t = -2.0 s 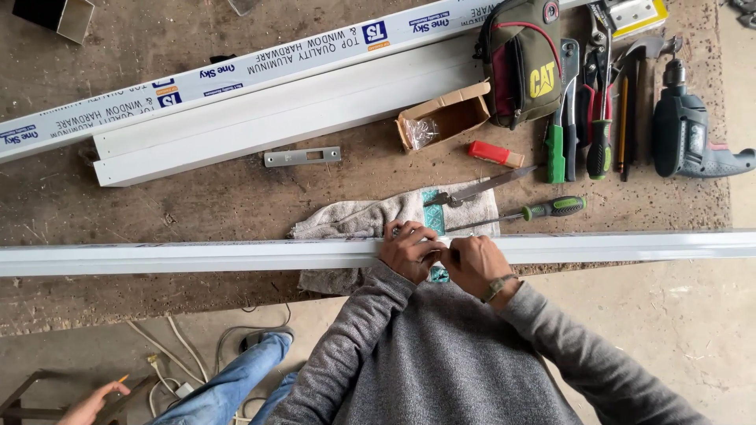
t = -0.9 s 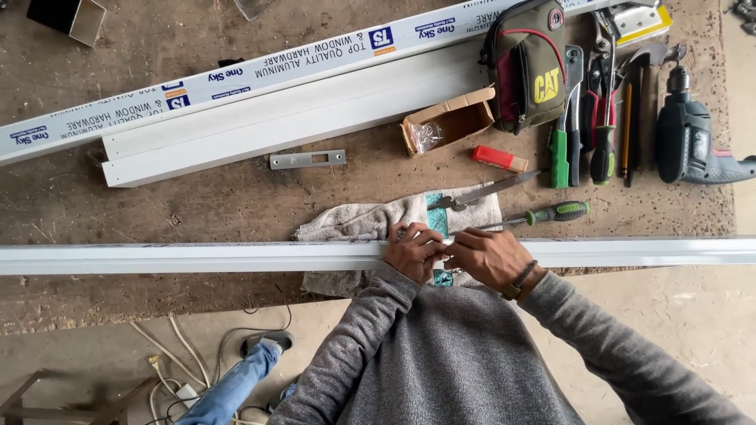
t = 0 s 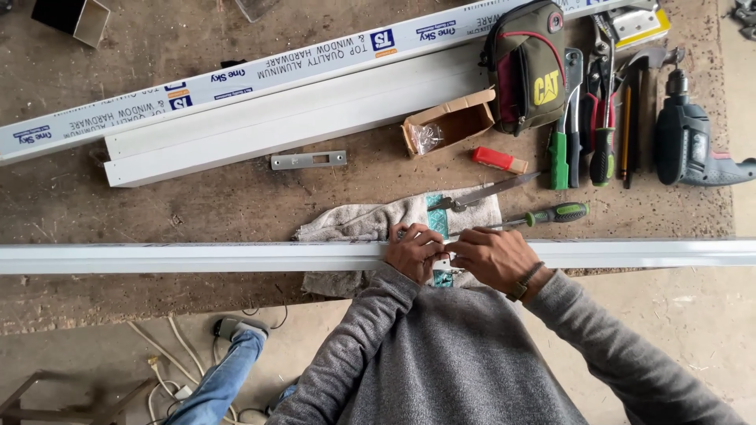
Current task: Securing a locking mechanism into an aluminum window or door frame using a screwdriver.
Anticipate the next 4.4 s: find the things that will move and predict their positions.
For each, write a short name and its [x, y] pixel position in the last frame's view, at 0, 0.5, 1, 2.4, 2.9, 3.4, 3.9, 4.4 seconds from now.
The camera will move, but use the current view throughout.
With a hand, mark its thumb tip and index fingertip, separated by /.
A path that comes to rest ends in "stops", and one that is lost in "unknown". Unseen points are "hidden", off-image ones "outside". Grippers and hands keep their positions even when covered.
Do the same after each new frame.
right hand: [450, 261]/[458, 253] [451, 250]/[455, 252] [450, 258]/[464, 273] [456, 264]/[465, 268] [449, 267]/[449, 248] [453, 262]/[452, 255] [441, 257]/[453, 261] [450, 263]/[458, 265]

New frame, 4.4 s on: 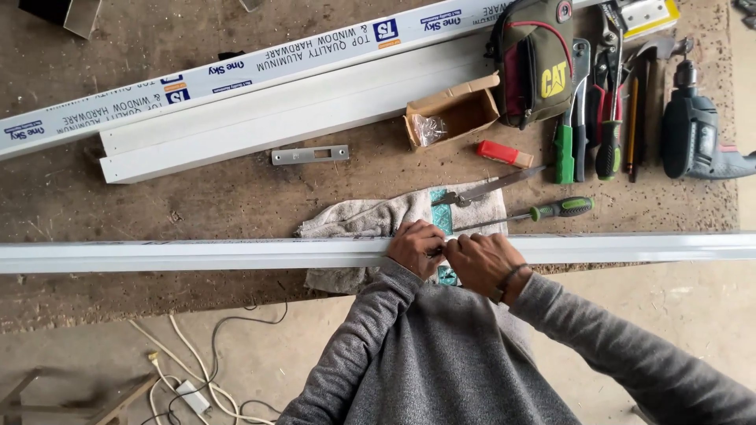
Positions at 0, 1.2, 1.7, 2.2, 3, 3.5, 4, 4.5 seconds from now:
left hand: [447, 247]/[441, 253] [454, 247]/[446, 251] [454, 245]/[447, 248] [456, 255]/[446, 263] [442, 266]/[439, 248] [457, 259]/[448, 260] stops
right hand: [455, 260]/[463, 261] [456, 247]/[451, 266] [453, 242]/[454, 252] [460, 266]/[456, 259] [459, 262]/[454, 258] [456, 262]/[459, 275] [453, 268]/[459, 258] [460, 262]/[458, 255]

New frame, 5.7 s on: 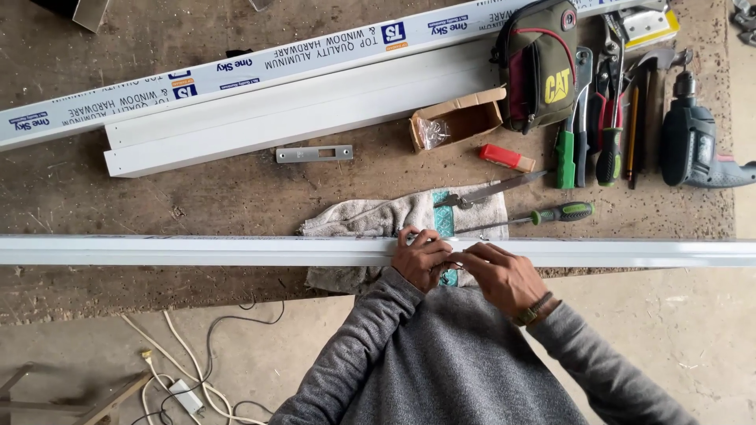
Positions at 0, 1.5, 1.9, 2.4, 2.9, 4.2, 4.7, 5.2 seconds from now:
small bunch of keys: [454, 202] [454, 202] [454, 202] [454, 202] [454, 202] [454, 202] [453, 200] [474, 187]
left hand: [459, 256]/[452, 262] [449, 267]/[452, 246] [451, 265]/[454, 238] [457, 265]/[449, 260] [453, 259]/[449, 259] [451, 270]/[451, 239] [448, 205]/[440, 201] [471, 188]/[470, 182]
right hand: [466, 265]/[460, 264] [462, 270]/[470, 268] [458, 272]/[471, 275] [450, 262]/[461, 281] [460, 256]/[457, 280] [484, 132]/[488, 131] [498, 194]/[494, 185] [483, 187]/[474, 191]

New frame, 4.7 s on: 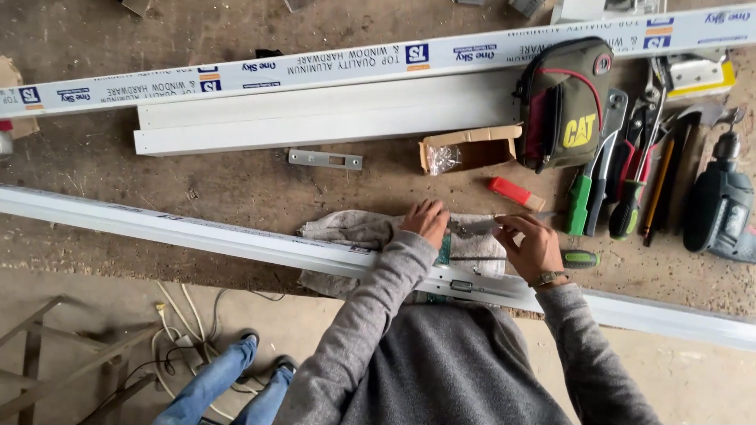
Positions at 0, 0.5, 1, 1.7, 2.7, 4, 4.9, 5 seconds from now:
long white aluminum profile with lock: [372, 267] [372, 267] [385, 270] [360, 287] [369, 256] [352, 286] stops
small bunch of keys: [455, 226] [469, 222] [512, 273] [531, 295] [430, 329] [436, 291] [435, 286] [431, 286]
left hand: [449, 229]/[442, 223] [468, 223]/[468, 216] [406, 271]/[398, 294] [396, 293]/[388, 284] [375, 285]/[387, 273] [381, 285]/[344, 278] [384, 292]/[338, 285] [385, 292]/[339, 286]
right hand: [497, 231]/[495, 221] [478, 224]/[469, 226] [497, 310]/[509, 277] [521, 305]/[518, 294] [433, 331]/[422, 314] [434, 292]/[440, 292] [440, 291]/[428, 284] [443, 281]/[421, 272]

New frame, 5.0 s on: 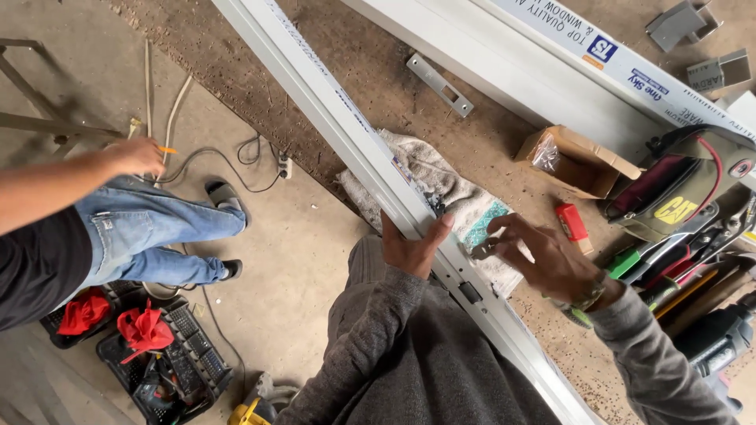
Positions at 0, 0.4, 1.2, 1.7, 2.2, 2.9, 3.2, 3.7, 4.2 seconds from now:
long white aluminum profile with lock: [404, 207] [401, 211] [406, 211] [401, 209] [398, 209] [392, 195] [409, 205] [420, 206] [417, 205]
small bunch of keys: [483, 248] [478, 252] [477, 247] [484, 251] [491, 255] [448, 219] [418, 272] [427, 282] [426, 280]
left hand: [450, 224]/[397, 197] [453, 219]/[398, 193] [453, 213]/[403, 206] [442, 208]/[388, 210] [423, 224]/[379, 199] [465, 232]/[464, 227] [415, 273]/[419, 267] [431, 282]/[434, 277] [431, 280]/[429, 269]
right hand: [501, 250]/[485, 230] [477, 257]/[473, 253] [476, 245]/[478, 258] [505, 219]/[496, 223] [506, 238]/[495, 245] [489, 280]/[469, 227] [477, 286]/[462, 238] [479, 293]/[465, 245] [475, 294]/[460, 242]

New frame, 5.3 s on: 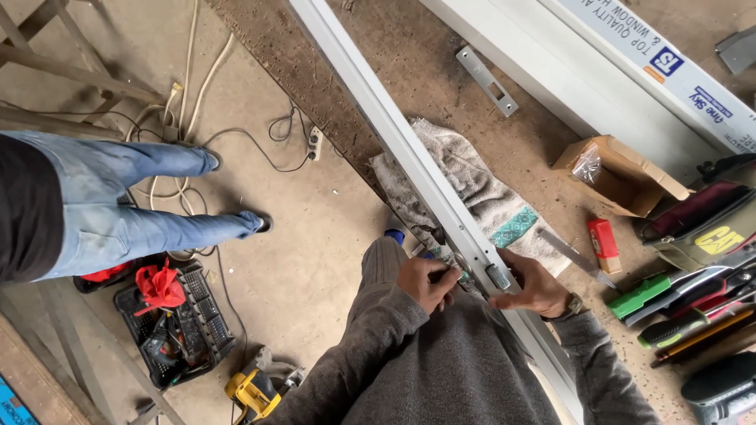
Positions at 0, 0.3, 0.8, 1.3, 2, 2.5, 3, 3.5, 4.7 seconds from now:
right hand: [497, 299]/[493, 245] [488, 311]/[490, 244] [486, 310]/[491, 252] [488, 312]/[491, 254] [485, 307]/[488, 250] [486, 307]/[488, 252] [479, 306]/[477, 251] [488, 300]/[480, 256] [491, 305]/[490, 255]

